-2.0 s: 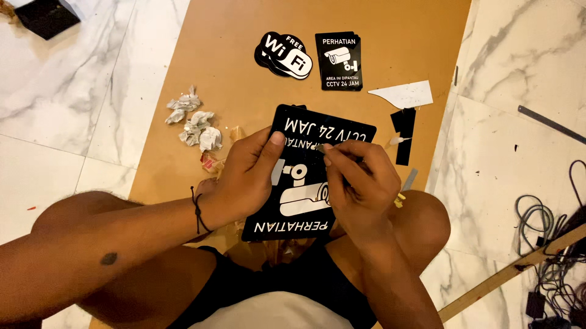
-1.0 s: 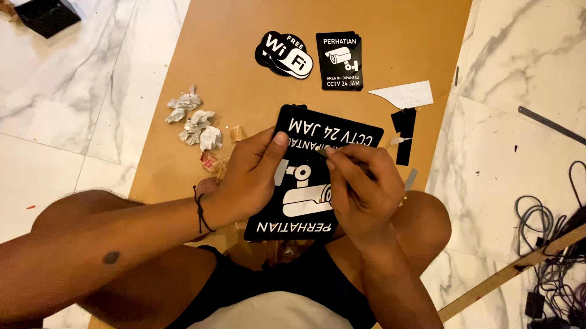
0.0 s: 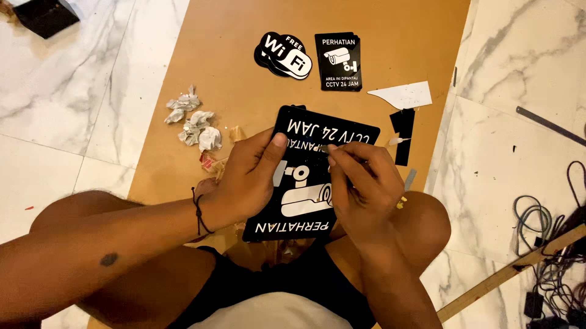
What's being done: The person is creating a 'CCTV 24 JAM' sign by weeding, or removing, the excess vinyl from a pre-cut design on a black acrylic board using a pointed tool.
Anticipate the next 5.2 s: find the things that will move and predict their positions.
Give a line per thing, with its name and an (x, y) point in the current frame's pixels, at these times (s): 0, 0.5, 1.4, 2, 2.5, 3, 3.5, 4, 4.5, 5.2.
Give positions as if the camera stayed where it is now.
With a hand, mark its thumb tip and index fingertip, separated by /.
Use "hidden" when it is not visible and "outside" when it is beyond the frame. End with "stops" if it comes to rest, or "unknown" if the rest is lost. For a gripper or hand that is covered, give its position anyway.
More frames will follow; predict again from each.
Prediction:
large black CCTV sign with brown paper backing: (309, 176) (309, 177) (309, 174) (310, 167) (318, 155) (313, 149) (322, 132) (325, 132) (325, 135) (329, 149)
craft knife with thin yellow handle: (328, 150) (326, 149) (333, 150) (310, 179) (370, 151) (359, 158) (302, 148) (302, 148) (302, 152) (312, 144)
left hand: (280, 131)/(288, 165) (280, 130)/(291, 160) (278, 129)/(291, 158) (270, 125)/(286, 149) (280, 143)/(277, 111) (276, 160)/(288, 143) (280, 144)/(287, 137) (283, 142)/(287, 140) (287, 144)/(286, 147) (277, 148)/(293, 129)
right hand: (336, 150)/(328, 147) (333, 150)/(325, 148) (340, 152)/(333, 146) (313, 189)/(306, 196) (369, 154)/(370, 145) (348, 143)/(349, 138) (311, 146)/(301, 143) (310, 144)/(299, 142) (306, 150)/(300, 147) (320, 139)/(313, 136)

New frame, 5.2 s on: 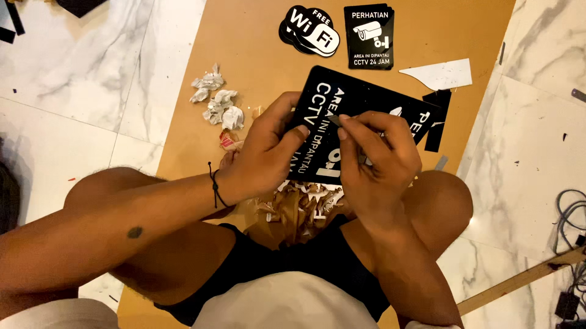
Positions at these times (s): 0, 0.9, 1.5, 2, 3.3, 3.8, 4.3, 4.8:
large black CCTV sign with brown paper backing: (357, 130) (349, 135) (347, 138) (349, 140) (338, 151) (337, 156) (334, 156) (332, 159)
craft knife with thin yellow handle: (340, 123) (331, 126) (327, 130) (336, 128) (330, 130) (336, 127) (332, 129) (330, 131)
left hand: (302, 127)/(320, 108) (303, 119)/(310, 123) (311, 121)/(309, 128) (306, 113)/(311, 135) (315, 122)/(306, 139) (312, 119)/(314, 141) (312, 122)/(311, 136) (318, 125)/(314, 139)
right hand: (348, 119)/(340, 115) (338, 122)/(329, 123) (334, 126)/(325, 127) (346, 125)/(336, 121) (335, 126)/(327, 128) (343, 124)/(335, 122) (340, 125)/(330, 126) (339, 128)/(330, 127)

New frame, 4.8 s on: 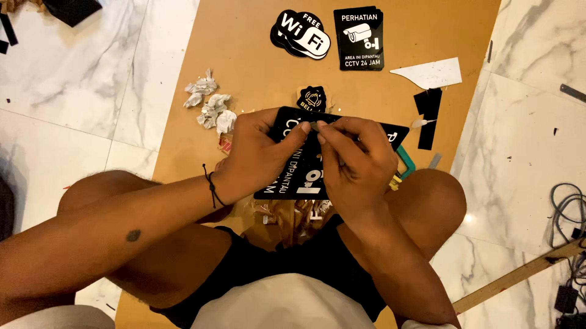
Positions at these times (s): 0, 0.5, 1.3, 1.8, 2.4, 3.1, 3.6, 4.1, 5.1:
large black CCTV sign with brown paper backing: (322, 156) (325, 156) (324, 156) (327, 154) (335, 124) (324, 73) (355, 76) (389, 100) (384, 130)
craft knife with thin yellow handle: (319, 128) (323, 129) (319, 129) (328, 126) (317, 134) (432, 136) (430, 121) (444, 127) (478, 140)
left hand: (307, 123)/(304, 137) (298, 121)/(300, 136) (306, 124)/(303, 138) (287, 111)/(294, 138) (270, 93)/(289, 112) (224, 53)/(244, 74) (355, 185)/(390, 123) (321, 85)/(277, 24) (318, 39)/outside
right hand: (328, 125)/(318, 124) (328, 126)/(321, 126) (324, 125)/(318, 127) (335, 124)/(329, 121) (324, 131)/(317, 129) (454, 98)/(451, 84) (419, 98)/(416, 121) (453, 106)/(445, 98) (469, 116)/(447, 143)

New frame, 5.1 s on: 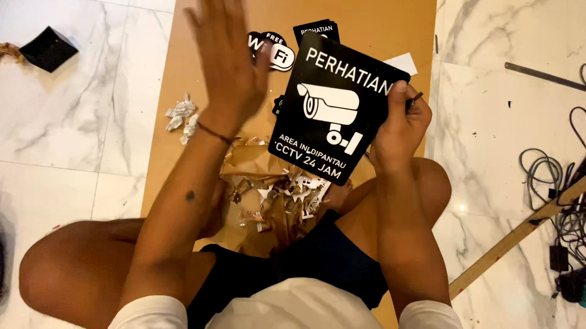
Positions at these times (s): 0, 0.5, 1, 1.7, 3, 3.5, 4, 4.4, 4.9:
large black CCTV sign with brown paper backing: (338, 107) (349, 103) (352, 108) (374, 91) (365, 95) (367, 94) (375, 89) (372, 92) (313, 64)
craft knife with thin yellow handle: (412, 101) (430, 102) (424, 94) (459, 96) (450, 95) (452, 94) (461, 99) (461, 98) (381, 94)
left hand: (269, 40)/outside (256, 61)/(231, 25) (345, 135)/(333, 68) (333, 155)/(329, 139) (332, 165)/(318, 149) (333, 163)/(323, 144) (329, 161)/(330, 133) (301, 139)/(268, 96) (293, 111)/(282, 91)
right hand: (400, 82)/(390, 109) (424, 79)/(403, 99) (411, 75)/(398, 94) (456, 75)/(430, 70) (443, 72)/(419, 71) (443, 72)/(421, 73) (458, 78)/(434, 73) (457, 77)/(431, 77) (383, 100)/(377, 76)

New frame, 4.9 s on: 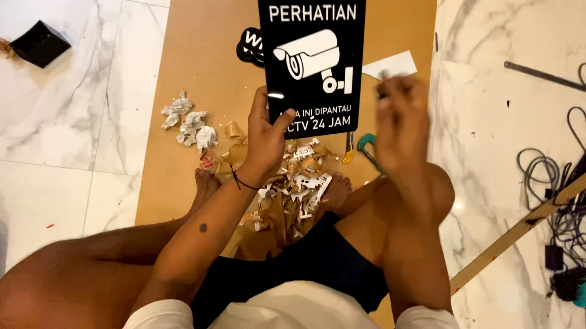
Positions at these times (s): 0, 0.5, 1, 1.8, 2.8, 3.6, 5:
large black CCTV sign with brown paper backing: (313, 62) (320, 48) (330, 48) (353, 59) (336, 76) (311, 180) (327, 162)
craft knife with thin yellow handle: (383, 93) (346, 119) (352, 123) (379, 149) (422, 114) (374, 131) (358, 128)
left hand: (292, 110)/(281, 89) (321, 108)/(292, 87) (337, 105)/(307, 84) (345, 112)/(313, 77) (271, 74)/(282, 90) (349, 137)/(348, 128) (334, 133)/(341, 127)
right hand: (384, 100)/(379, 75) (347, 117)/(345, 115) (351, 120)/(348, 117) (390, 128)/(385, 126) (418, 109)/(413, 100) (362, 127)/(355, 122) (357, 124)/(349, 121)

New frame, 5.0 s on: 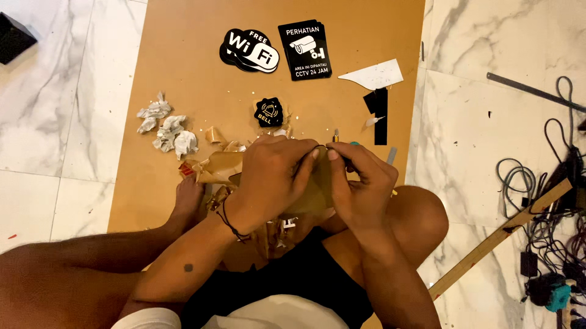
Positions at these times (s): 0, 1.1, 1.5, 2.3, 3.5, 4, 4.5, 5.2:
large black CCTV sign with brown paper backing: (304, 187) (307, 189) (306, 193) (290, 206) (292, 158) (300, 143) (306, 155) (308, 141)
craft knife with thin yellow handle: (337, 153) (337, 157) (359, 160) (331, 159) (343, 150) (347, 149) (337, 159) (318, 169)
left hand: (311, 156)/(320, 150) (313, 158)/(320, 152) (312, 158)/(324, 150) (304, 159)/(314, 149) (312, 141)/(318, 137) (316, 150)/(325, 139) (306, 140)/(314, 135) (282, 114)/(287, 110)
right hand: (336, 148)/(327, 146) (331, 152)/(323, 153) (330, 152)/(325, 149) (323, 149)/(325, 151) (323, 133)/(322, 149) (335, 138)/(328, 146) (325, 141)/(319, 151) (307, 163)/(308, 172)

